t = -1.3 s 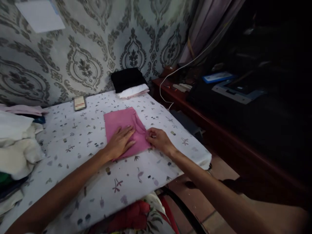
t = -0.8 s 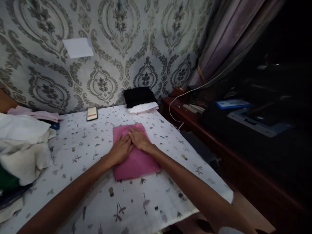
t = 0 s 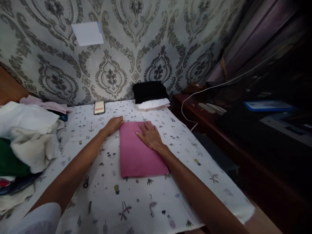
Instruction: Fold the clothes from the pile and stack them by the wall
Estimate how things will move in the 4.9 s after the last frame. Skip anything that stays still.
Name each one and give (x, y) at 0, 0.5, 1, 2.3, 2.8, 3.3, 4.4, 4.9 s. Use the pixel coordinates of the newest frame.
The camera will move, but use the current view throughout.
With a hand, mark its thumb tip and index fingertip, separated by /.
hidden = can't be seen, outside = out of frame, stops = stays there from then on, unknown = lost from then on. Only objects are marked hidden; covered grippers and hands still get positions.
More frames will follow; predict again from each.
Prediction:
pink folded garment: (141, 150) (141, 150) (144, 152) (153, 84) (154, 88) (151, 88) (149, 90) (149, 90)
cream lace-trimmed top: (35, 148) (35, 148) (35, 148) (35, 148) (35, 148) (35, 148) (57, 122) (68, 206)
left hand: (123, 121)/(121, 123) (129, 160)/(122, 152) (135, 168)/(129, 171) (141, 85)/(136, 76) (138, 104)/(135, 98) (104, 130)/(108, 128) (1, 121)/(13, 118) (80, 168)/(86, 166)
right hand: (136, 132)/(139, 124) (136, 132)/(139, 124) (133, 128)/(135, 123) (168, 78)/(167, 77) (146, 91)/(148, 86) (139, 97)/(139, 96) (89, 150)/(89, 151) (78, 174)/(85, 170)

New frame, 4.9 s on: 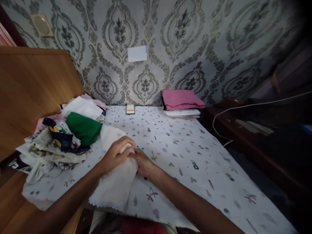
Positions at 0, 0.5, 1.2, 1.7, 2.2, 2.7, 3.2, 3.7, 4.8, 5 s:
cream lace-trimmed top: (117, 170) (187, 146) (149, 162) (141, 155) (140, 149) (139, 149) (138, 152) (140, 159) (142, 152) (142, 151)
left hand: (131, 145)/(133, 146) (123, 160)/(126, 151) (123, 153)/(120, 141) (116, 138)/(116, 135) (113, 138)/(110, 135) (111, 151)/(110, 140) (111, 149)/(112, 147) (133, 126)/(133, 121) (110, 188)/(121, 174) (124, 171)/(132, 164)
right hand: (124, 152)/(126, 151) (195, 118)/(190, 113) (148, 152)/(142, 144) (193, 126)/(190, 125) (186, 135)/(193, 128) (201, 148)/(200, 141) (174, 154)/(171, 145) (147, 125)/(149, 121) (170, 185)/(165, 169) (201, 156)/(205, 155)

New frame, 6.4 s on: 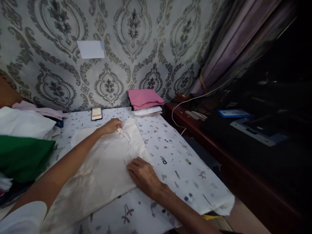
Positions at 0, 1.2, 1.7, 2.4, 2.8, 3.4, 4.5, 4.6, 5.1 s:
cream lace-trimmed top: (105, 166) (107, 164) (104, 150) (106, 148) (109, 148) (108, 148) (113, 148) (112, 147) (120, 146)
left hand: (117, 127)/(121, 128) (58, 232)/(73, 215) (65, 155)/(62, 157) (82, 159)/(84, 147) (94, 166)/(93, 149) (82, 166)/(82, 151) (82, 134)/(78, 133) (80, 134)/(77, 132) (110, 111)/(107, 105)
right hand: (130, 169)/(129, 173) (147, 180)/(141, 180) (139, 154)/(143, 160) (129, 157)/(126, 147) (120, 172)/(117, 154) (121, 170)/(118, 154) (68, 184)/(69, 176) (74, 176)/(70, 173) (112, 154)/(111, 148)

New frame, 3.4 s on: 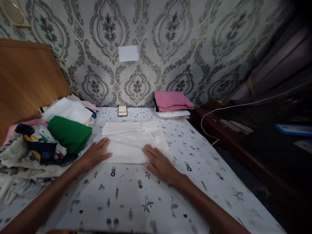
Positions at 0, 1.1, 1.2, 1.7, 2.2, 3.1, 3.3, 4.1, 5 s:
cream lace-trimmed top: (133, 142) (136, 143) (135, 142) (145, 142) (152, 146) (154, 141) (156, 143) (152, 141) (151, 141)
left hand: (110, 153)/(110, 141) (110, 126)/(107, 125) (110, 126)/(107, 124) (138, 109)/(136, 104) (162, 123)/(159, 120) (164, 148)/(168, 147) (164, 142)/(162, 142) (164, 160)/(168, 157) (169, 161)/(169, 157)
right hand: (145, 164)/(142, 149) (100, 163)/(101, 158) (105, 159)/(101, 156) (141, 147)/(140, 142) (167, 155)/(166, 151) (171, 164)/(171, 162) (170, 159)/(171, 160) (167, 153)/(166, 154) (156, 122)/(159, 123)

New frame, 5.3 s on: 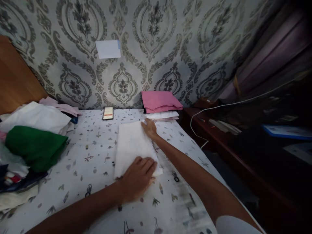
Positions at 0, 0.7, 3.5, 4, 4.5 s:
cream lace-trimmed top: (136, 148) (137, 150) (161, 99) (163, 99) hidden
left hand: (155, 178)/(159, 164) (122, 160)/(119, 152) (150, 100)/(145, 92) (147, 101)/(143, 94) (85, 140)/(88, 138)

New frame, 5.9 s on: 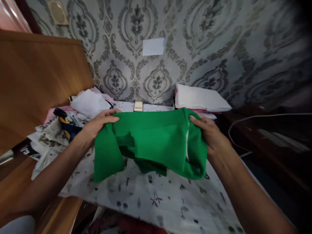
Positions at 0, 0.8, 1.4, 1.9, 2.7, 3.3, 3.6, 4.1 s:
green polo shirt: (151, 142) (142, 146) (139, 145) (135, 162) (131, 160) (136, 159) (138, 160) (139, 155)
left hand: (121, 120)/(122, 117) (113, 131)/(112, 133) (112, 149)/(108, 142) unknown
right hand: (183, 117)/(178, 116) (168, 148)/(173, 142) (166, 166)/(172, 173) (179, 188)/(188, 202) (163, 116)/(163, 110) (168, 138)/(170, 137) (173, 141)/(172, 138) (180, 141)/(178, 134)

